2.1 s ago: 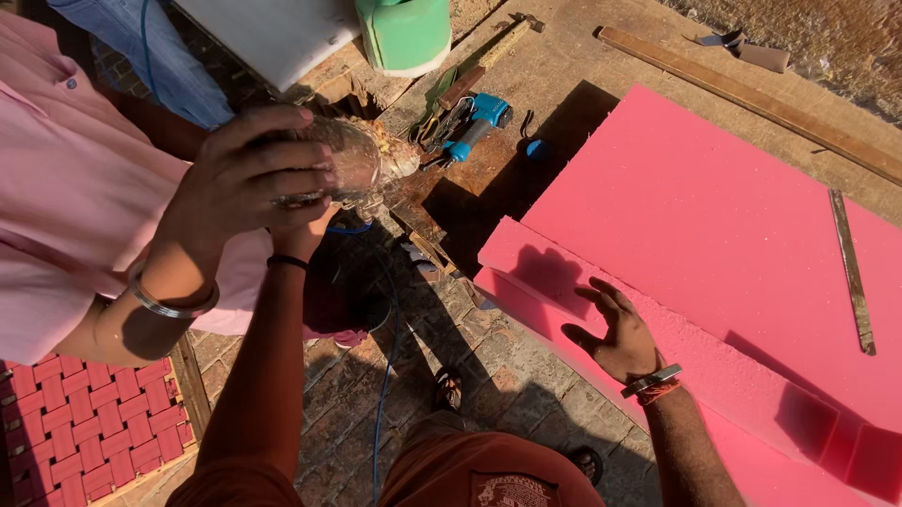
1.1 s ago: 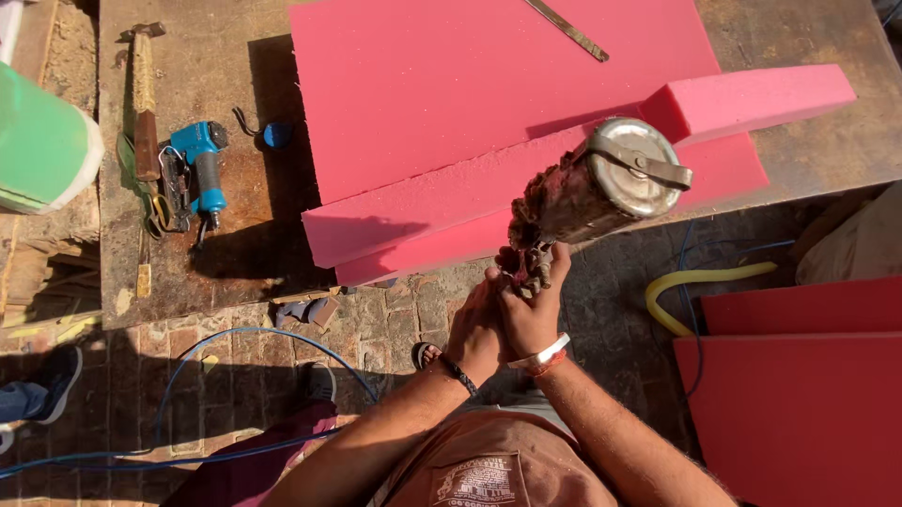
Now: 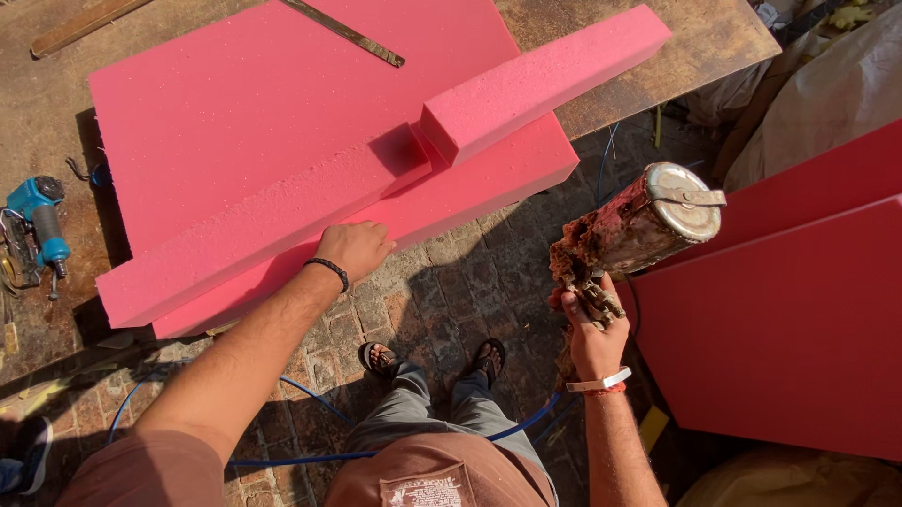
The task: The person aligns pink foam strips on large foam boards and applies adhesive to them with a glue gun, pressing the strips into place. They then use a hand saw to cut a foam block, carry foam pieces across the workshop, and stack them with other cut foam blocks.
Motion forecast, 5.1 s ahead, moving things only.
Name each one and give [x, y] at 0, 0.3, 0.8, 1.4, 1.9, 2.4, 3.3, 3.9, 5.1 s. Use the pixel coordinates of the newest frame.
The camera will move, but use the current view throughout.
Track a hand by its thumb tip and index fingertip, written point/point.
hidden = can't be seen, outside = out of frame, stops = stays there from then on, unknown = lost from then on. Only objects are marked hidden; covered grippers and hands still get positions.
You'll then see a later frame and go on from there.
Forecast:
glue spray gun with metal canister: [617, 242] [590, 235] [654, 249] [656, 266] [598, 287] [595, 302] [556, 317] [510, 333] [434, 345]
left hand: [386, 242]/[375, 239] [354, 230]/[336, 180] [357, 233]/[330, 180] [359, 238]/[338, 177] [316, 242]/[298, 191] [340, 250]/[332, 187] [284, 266]/[275, 209] [281, 260]/[289, 218] [281, 241]/[309, 212]
right hand: [569, 292]/[582, 266] [552, 292]/[563, 265] [595, 289]/[605, 272] [600, 302]/[616, 282] [547, 334]/[560, 311] [541, 349]/[554, 324] [503, 370]/[514, 341] [464, 384]/[476, 362] [406, 411]/[424, 373]

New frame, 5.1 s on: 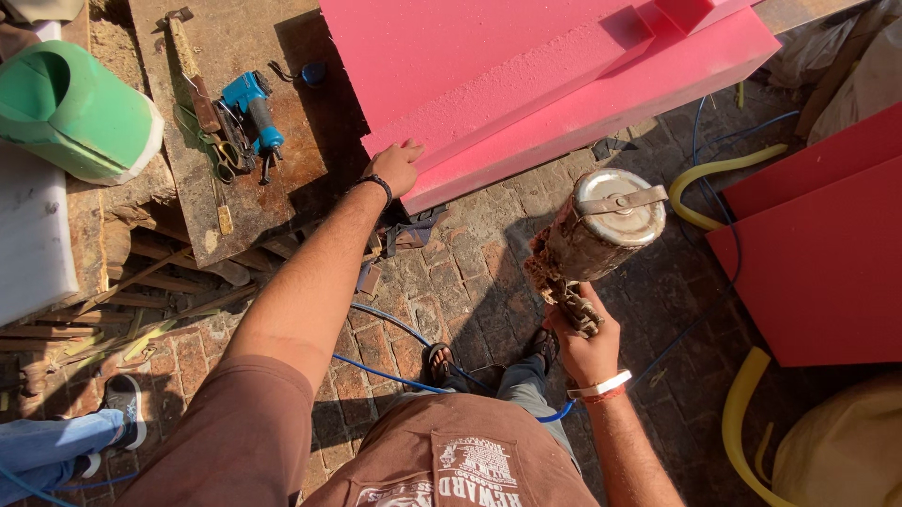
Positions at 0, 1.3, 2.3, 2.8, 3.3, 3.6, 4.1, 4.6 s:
glue spray gun with metal canister: [581, 248] [591, 219] [715, 130] [643, 100] [624, 93] [636, 84] [711, 40] [746, 52]
left hand: [401, 172]/[424, 146] [369, 188]/[375, 154] [378, 194]/[354, 149] [409, 194]/[389, 137] [430, 208]/[406, 148] [421, 207]/[395, 152] [442, 211]/[412, 153] [426, 212]/[398, 150]
right hand: [552, 311]/[567, 277] [578, 293]/[576, 262] [671, 200]/[673, 174] [607, 182]/[609, 158] [591, 173]/[596, 144] [598, 162]/[604, 139] [656, 119]/[677, 85] [686, 127]/[703, 98]

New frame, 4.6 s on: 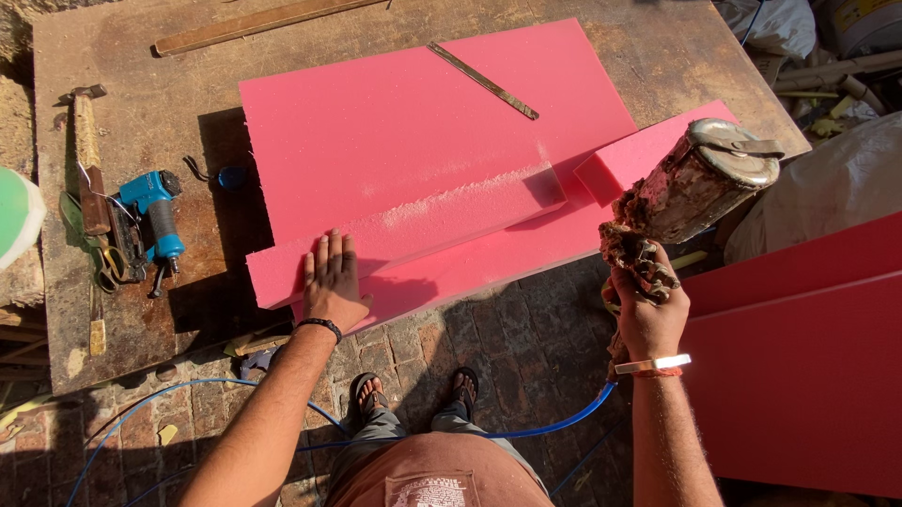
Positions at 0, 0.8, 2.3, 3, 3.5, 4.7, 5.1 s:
glue spray gun with metal canister: [668, 208] [526, 235] [522, 211] [531, 223] [613, 228] [818, 290] [751, 226]
long pink foam strip: [655, 152] [655, 152] [655, 152] [655, 152] [655, 152] [652, 159] [599, 89]
left hand: [366, 297]/[342, 233] [319, 293]/[300, 257] [290, 292]/[276, 262] [287, 292]/[274, 261] [311, 262]/[307, 234] [590, 235]/[589, 169] [482, 179]/[481, 121]
right hand: [615, 265]/[631, 239] [498, 310]/[499, 279] [491, 290]/[496, 261] [494, 301]/[507, 266] [561, 300]/[579, 265] [732, 322]/[746, 303] [682, 270]/[693, 249]

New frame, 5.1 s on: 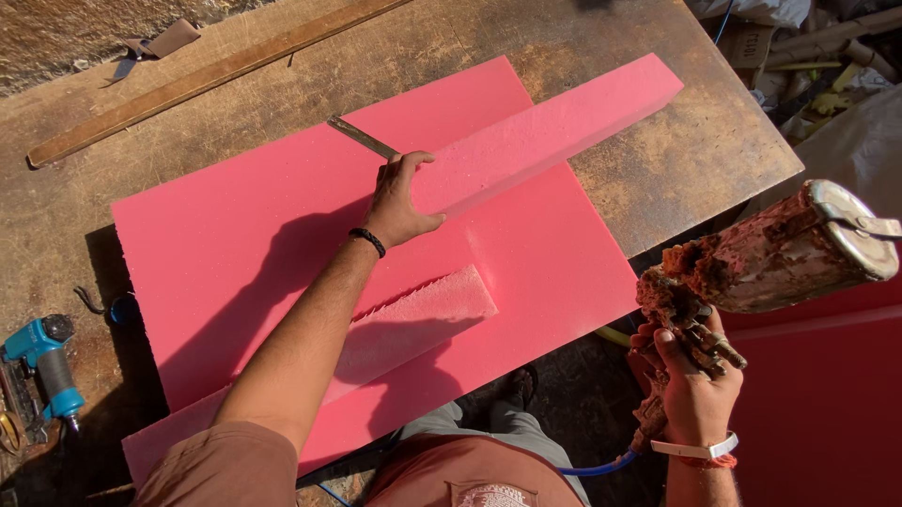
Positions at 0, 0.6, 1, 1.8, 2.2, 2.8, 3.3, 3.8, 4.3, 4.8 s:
glue spray gun with metal canister: [740, 275] [579, 132] [511, 130] [486, 166] [614, 136] [740, 106] [755, 98] [658, 123] [577, 128] [470, 136]
long pink foam strip: [543, 138] [465, 172] stops
flat metal saw blade: [374, 144] [374, 144] [374, 144] [374, 144] [374, 144] [374, 144] [362, 159] [353, 186] [248, 220] [232, 208]
left hand: [441, 219]/[429, 157] [315, 247]/[278, 213] [311, 257]/[283, 232] [297, 263]/[275, 241] [337, 236]/[320, 210] [355, 218]/[342, 192] [377, 166]/[383, 147] [356, 203]/[347, 192] [240, 243]/[210, 234] [252, 238]/[236, 227]
right hand: [663, 327]/[676, 298] [559, 217]/[557, 197] [511, 220]/[506, 188] [496, 251]/[490, 213] [589, 220]/[590, 188] [681, 183]/[686, 168] [685, 173]/[701, 144] [616, 209]/[616, 193] [562, 217]/[561, 185] [480, 227]/[475, 184]

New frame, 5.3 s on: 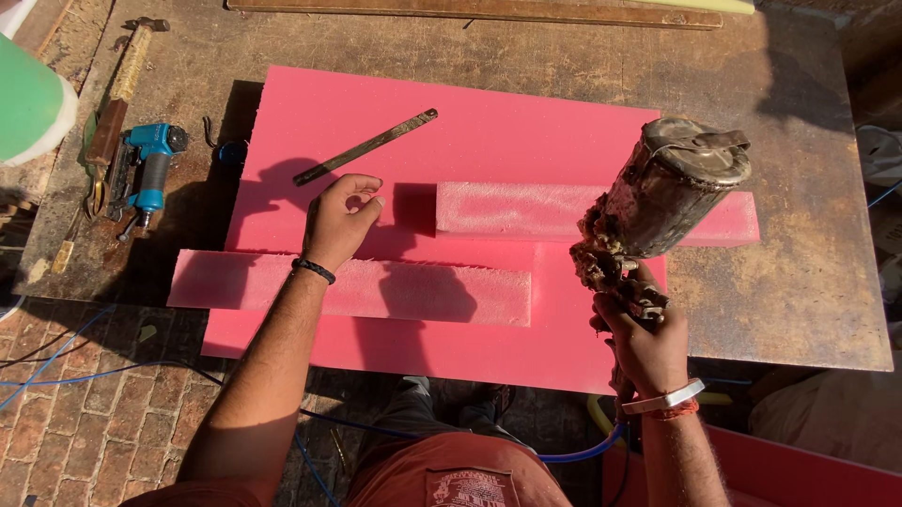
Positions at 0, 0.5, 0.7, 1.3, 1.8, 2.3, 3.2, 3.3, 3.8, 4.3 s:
glue spray gun with metal canister: [641, 214] [712, 233] [780, 241] [887, 268] outside outside [651, 184] [646, 185] [458, 159] [238, 142]
left hand: [380, 201]/[375, 187] [409, 204]/[407, 190] [411, 204]/[410, 189] [437, 213]/[437, 195] [441, 216]/[442, 200] [436, 216]/[435, 199] [343, 246]/[340, 228] [328, 248]/[323, 231] [325, 299]/[329, 261] [243, 248]/[248, 244]
right hand: [602, 298]/[615, 267] [651, 311]/[668, 280] [699, 312]/[708, 292] [784, 325]/[799, 310] [801, 329]/[813, 314] [821, 336]/[846, 316] [611, 271]/[612, 248] [603, 270]/[606, 236] [416, 254]/[436, 199] [190, 251]/[224, 186]

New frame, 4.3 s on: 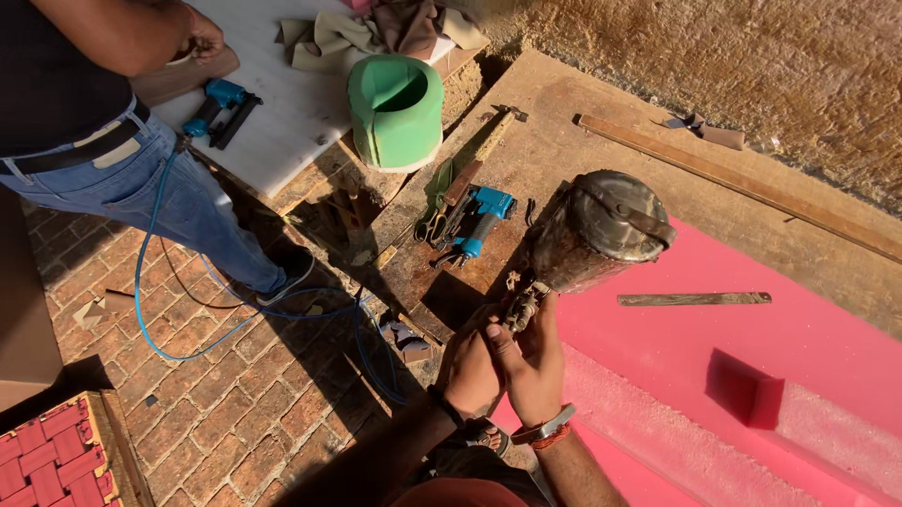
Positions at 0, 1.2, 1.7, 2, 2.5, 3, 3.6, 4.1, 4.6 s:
glue spray gun with metal canister: [571, 256] [435, 190] [425, 199] [428, 202] [428, 206] [425, 207] [408, 223] [406, 218] [395, 204]
left hand: [513, 335]/[510, 330] [408, 188]/[414, 151] [404, 202]/[421, 172] [394, 242]/[399, 224] [360, 361]/[354, 353] [395, 326]/[385, 296] [378, 329]/[376, 309] [397, 320]/[387, 290] [395, 289]/[388, 266]
right hand: [497, 329]/[542, 285] [420, 279]/[462, 254] [419, 289]/[459, 262] [409, 293]/[456, 268] [407, 291]/[456, 268] [400, 286]/[455, 276] [400, 303]/[430, 291] [403, 301]/[429, 293] [434, 266]/[461, 259]

